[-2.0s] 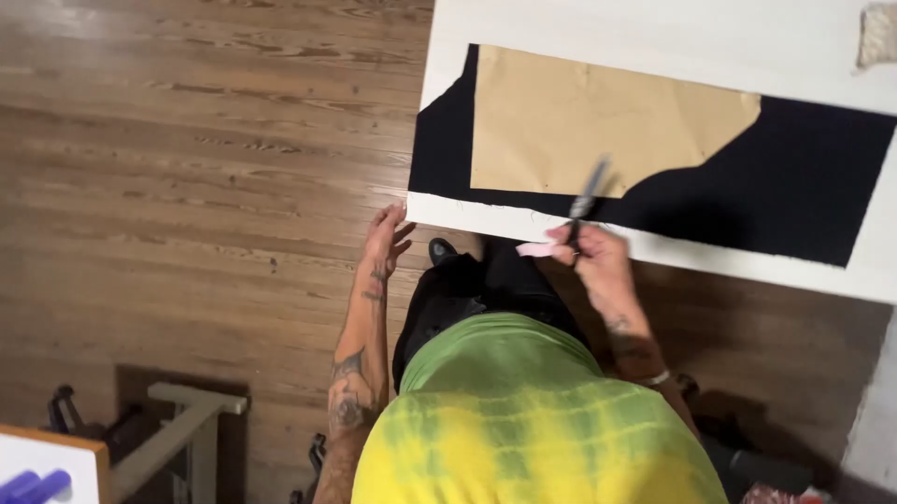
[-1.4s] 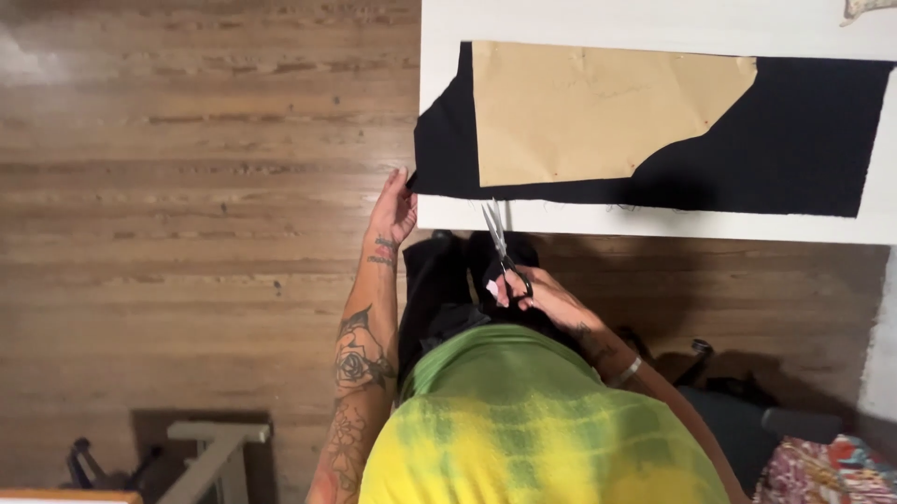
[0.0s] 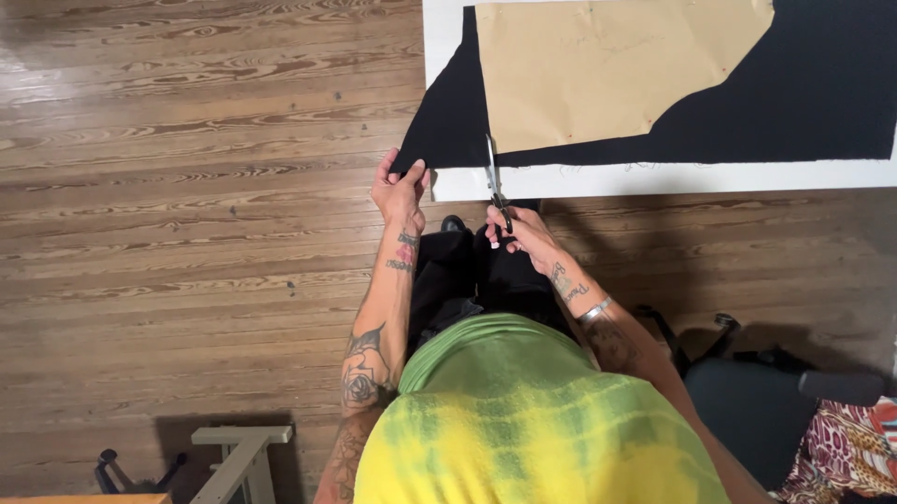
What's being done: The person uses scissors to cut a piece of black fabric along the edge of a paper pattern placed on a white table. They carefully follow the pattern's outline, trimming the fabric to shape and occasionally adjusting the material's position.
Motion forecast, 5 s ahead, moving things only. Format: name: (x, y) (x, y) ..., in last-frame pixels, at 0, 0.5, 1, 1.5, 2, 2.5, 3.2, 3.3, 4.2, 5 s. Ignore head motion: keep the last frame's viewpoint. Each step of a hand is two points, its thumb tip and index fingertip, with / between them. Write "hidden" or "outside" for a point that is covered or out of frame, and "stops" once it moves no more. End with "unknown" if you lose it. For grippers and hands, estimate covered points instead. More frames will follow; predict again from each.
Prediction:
black-handled scissors with pink ribbon: (498, 193) (492, 193) (494, 193) (492, 195) (490, 185) (491, 191) (485, 181) (485, 179) (481, 163) (482, 155)
left hand: (421, 164)/(395, 154) (421, 164)/(396, 155) (421, 162)/(397, 154) (420, 164)/(397, 156) (421, 164)/(397, 156) (423, 164)/(384, 147) (472, 188)/(473, 158) stops
right hand: (485, 206)/(487, 225) (478, 207)/(484, 224) (480, 208)/(488, 226) (478, 216)/(488, 228) (476, 200)/(483, 217) (478, 206)/(482, 224) (468, 197)/(478, 215) (468, 196)/(478, 214) (464, 179)/(474, 200) (464, 170)/(476, 190)

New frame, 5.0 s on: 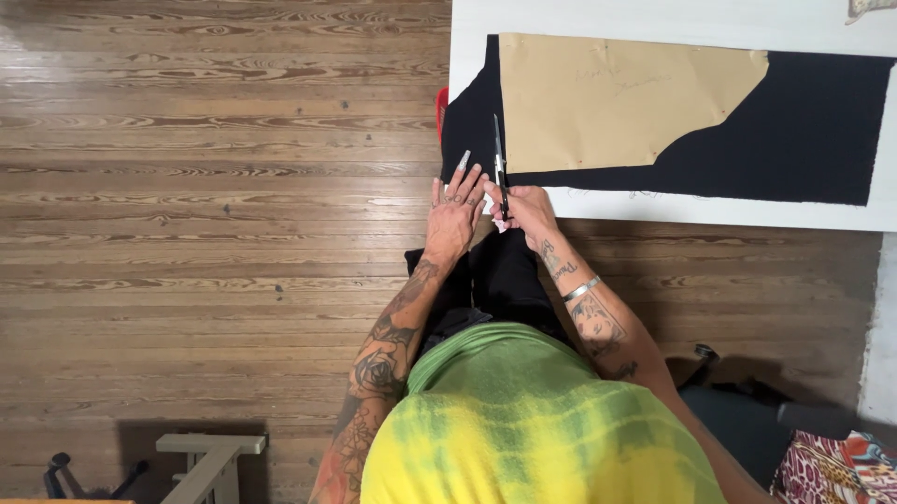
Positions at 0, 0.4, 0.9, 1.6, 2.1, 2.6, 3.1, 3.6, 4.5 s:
black-handled scissors with pink ribbon: (500, 169) (499, 164) (499, 159) (497, 143) (497, 131) (497, 118) (498, 102) (496, 87) (497, 73)
right hand: (483, 183)/(490, 203) (481, 179)/(490, 196) (482, 176)/(490, 194) (483, 161)/(492, 173) (480, 150)/(491, 163) (480, 131)/(491, 152) (479, 113)/(490, 138) (476, 96)/(488, 123) (476, 82)/(489, 109)

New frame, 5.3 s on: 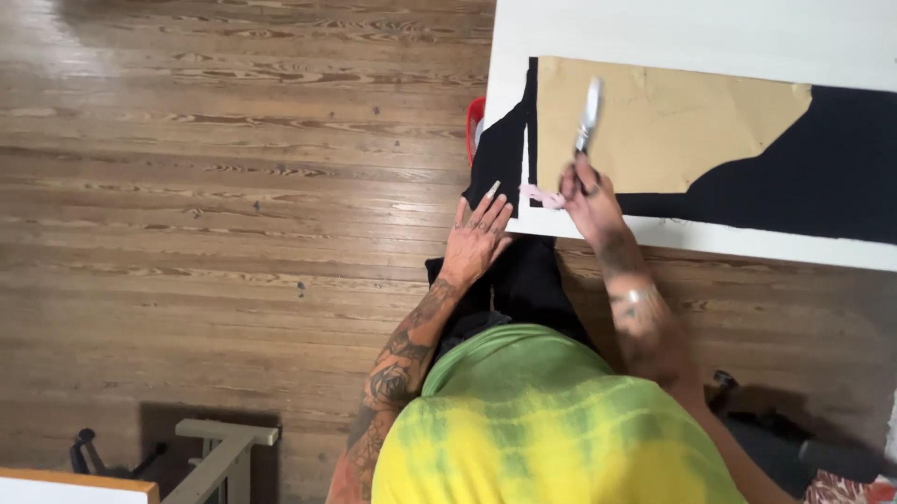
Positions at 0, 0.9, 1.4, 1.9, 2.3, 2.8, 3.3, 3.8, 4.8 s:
black-handled scissors with pink ribbon: (584, 140) (843, 324) outside outside outside (783, 294) (658, 287) (713, 284) (555, 256)
black fabric scrap: (498, 151) (631, 330) outside outside outside hidden hidden hidden hidden
left hand: (513, 236)/(513, 204) (839, 344)/(864, 350) outside (717, 275)/(719, 263) (608, 249)/(610, 236) (586, 192)/(616, 158) (558, 194)/(581, 165) (560, 183)/(577, 155) (528, 170)/(558, 164)
right hand: (577, 153)/(563, 172) (767, 370)/(776, 303) outside outside outside (776, 295)/(744, 291) (653, 291)/(621, 284) (705, 296)/(674, 296) (542, 259)/(519, 254)

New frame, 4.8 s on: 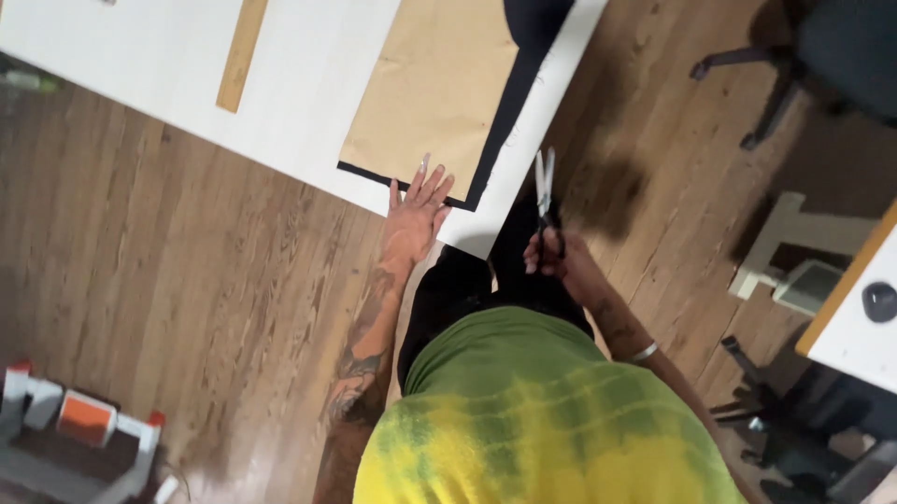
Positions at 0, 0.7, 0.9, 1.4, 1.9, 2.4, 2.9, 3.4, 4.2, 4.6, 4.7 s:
black-handled scissors with pink ribbon: (544, 209) (471, 265) (452, 271) (449, 252) (447, 249) (447, 245) (451, 236) (451, 225) (457, 215) (468, 210) (471, 208)
left hand: (450, 206)/(453, 174) (431, 209)/(453, 180) (423, 208)/(445, 185) (426, 211)/(448, 190) (428, 212)/(448, 186) (431, 212)/(449, 187) (431, 210)/(448, 185) (431, 210)/(447, 186) (431, 218)/(448, 196) (445, 231)/(454, 202) (448, 234)/(456, 204)
right hand: (542, 225)/(529, 241) (464, 279)/(457, 299) (443, 281)/(436, 297) (431, 268)/(432, 281) (430, 265)/(432, 278) (427, 258)/(432, 276) (427, 249)/(434, 268) (427, 234)/(434, 255) (434, 227)/(436, 245) (444, 222)/(446, 238) (449, 222)/(450, 240)

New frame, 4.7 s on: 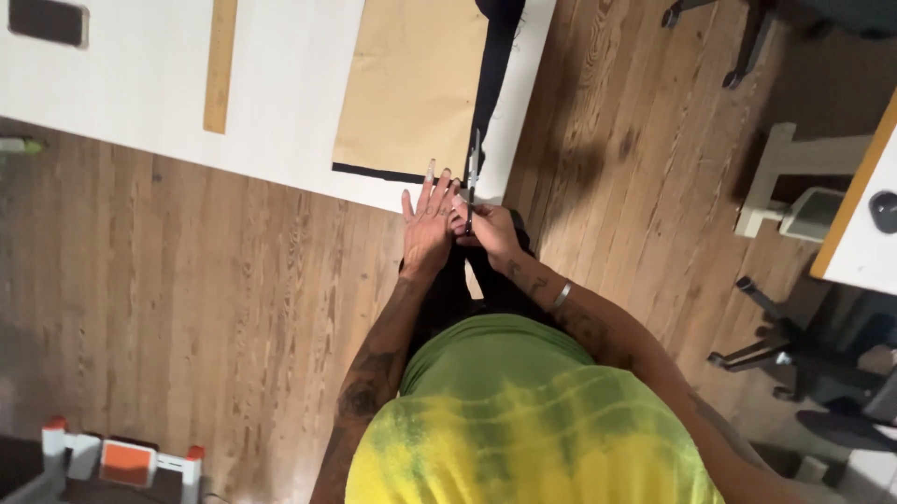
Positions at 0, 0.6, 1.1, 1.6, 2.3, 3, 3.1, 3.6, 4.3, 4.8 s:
black-handled scissors with pink ribbon: (472, 182) (496, 205) (478, 204) (476, 192) (473, 190) (474, 180) (474, 177) (478, 168) (484, 151) (486, 143)
left hand: (453, 214)/(457, 182) (506, 218)/(495, 178) (490, 214)/(499, 189) (487, 219)/(491, 189) (487, 221)/(486, 188) (489, 223)/(483, 188) (489, 223)/(484, 188) (496, 228)/(484, 191) (495, 229)/(488, 197) (500, 230)/(493, 201)
right hand: (453, 199)/(457, 218) (482, 221)/(486, 238) (461, 217)/(468, 232) (454, 200)/(463, 221) (450, 198)/(457, 217) (451, 188)/(459, 206) (451, 188)/(459, 205) (456, 176)/(460, 194) (463, 155)/(469, 178) (461, 145)/(469, 170)

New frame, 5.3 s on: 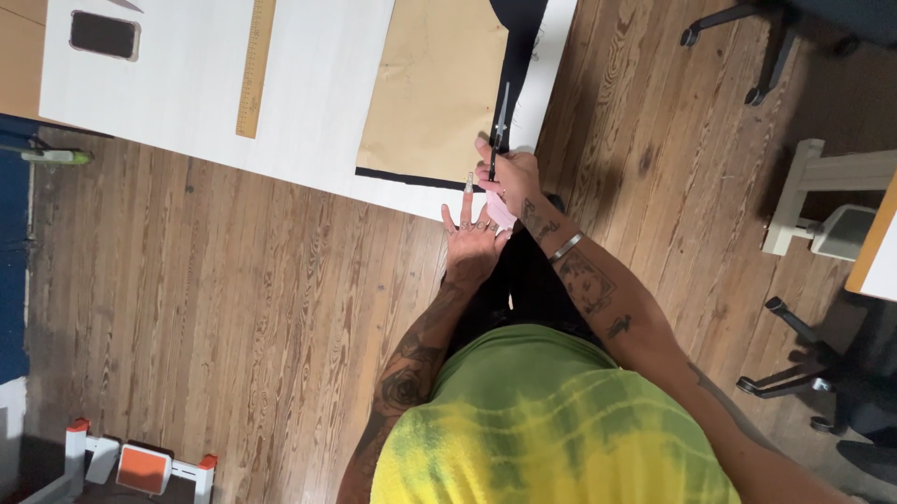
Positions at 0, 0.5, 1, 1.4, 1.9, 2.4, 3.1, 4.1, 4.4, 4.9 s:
black-handled scissors with pink ribbon: (498, 133) (499, 124) (502, 120) (504, 108) (505, 96) (505, 84) (506, 71) (577, 100) (586, 75) (609, 38)
left hand: (513, 229)/(500, 205) (514, 228)/(503, 203) (514, 228)/(503, 203) (513, 228)/(507, 195) (514, 229)/(509, 192) (514, 229)/(506, 192) (514, 226)/(505, 190) (497, 152)/(478, 121) (534, 90)/(515, 61) (522, 92)/(500, 65)
right hand: (472, 135)/(480, 160) (474, 124)/(485, 152) (476, 123)/(488, 150) (478, 113)/(490, 140) (479, 101)/(492, 129) (480, 89)/(495, 113) (482, 77)/(496, 96) (568, 110)/(580, 139) (581, 82)/(591, 115) (608, 56)/(625, 79)

